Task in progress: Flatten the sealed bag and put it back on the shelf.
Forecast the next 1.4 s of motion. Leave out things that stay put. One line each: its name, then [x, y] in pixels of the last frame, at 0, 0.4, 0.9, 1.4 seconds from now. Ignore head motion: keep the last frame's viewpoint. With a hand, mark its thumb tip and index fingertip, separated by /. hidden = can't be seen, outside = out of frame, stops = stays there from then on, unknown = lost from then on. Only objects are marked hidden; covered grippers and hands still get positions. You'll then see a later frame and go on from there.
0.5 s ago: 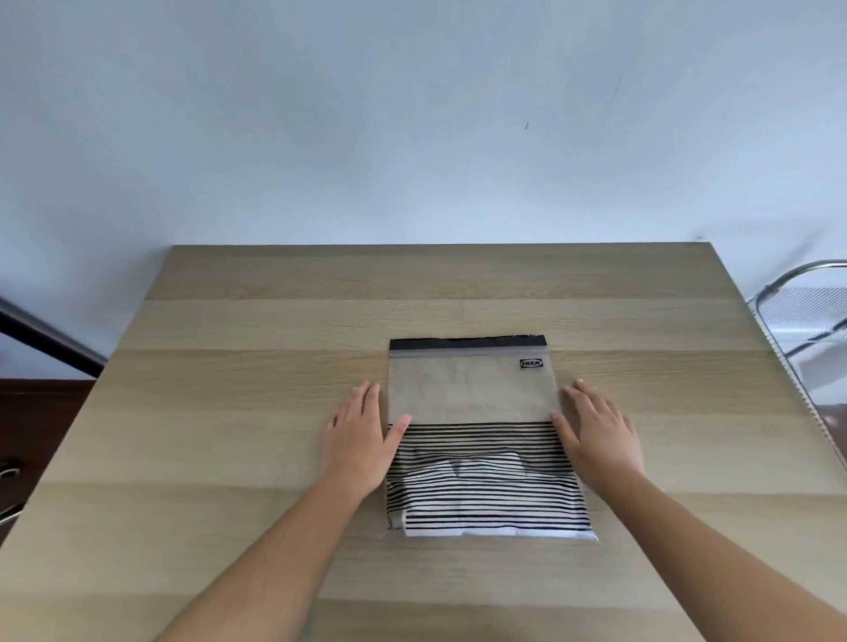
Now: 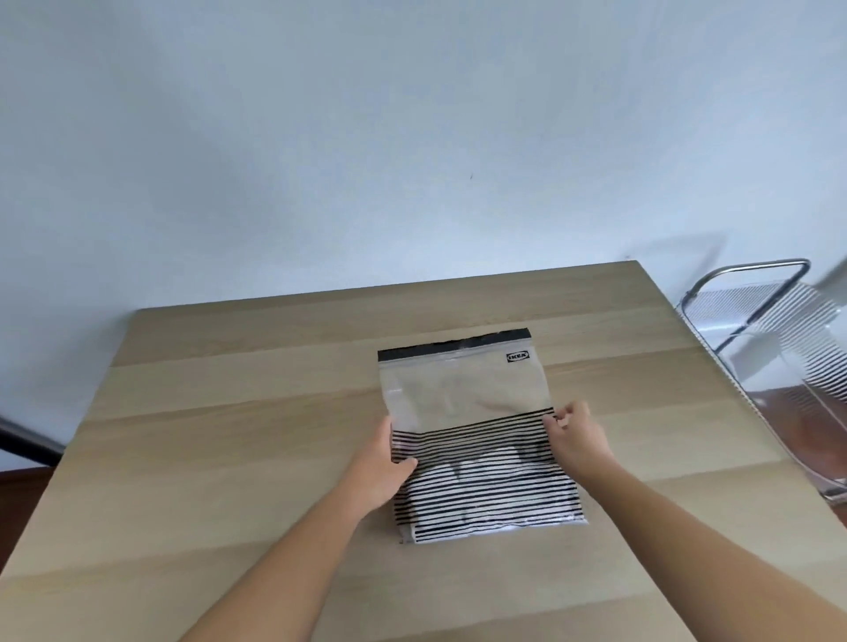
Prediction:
striped IKEA zip bag: [474, 438] [546, 410] [797, 358] [796, 395]
left hand: [413, 455]/[392, 414] [484, 420]/[477, 350] [755, 370]/[739, 293] [771, 398]/[742, 346]
right hand: [547, 414]/[555, 417] [596, 414]/[590, 363] outside outside/[832, 355]

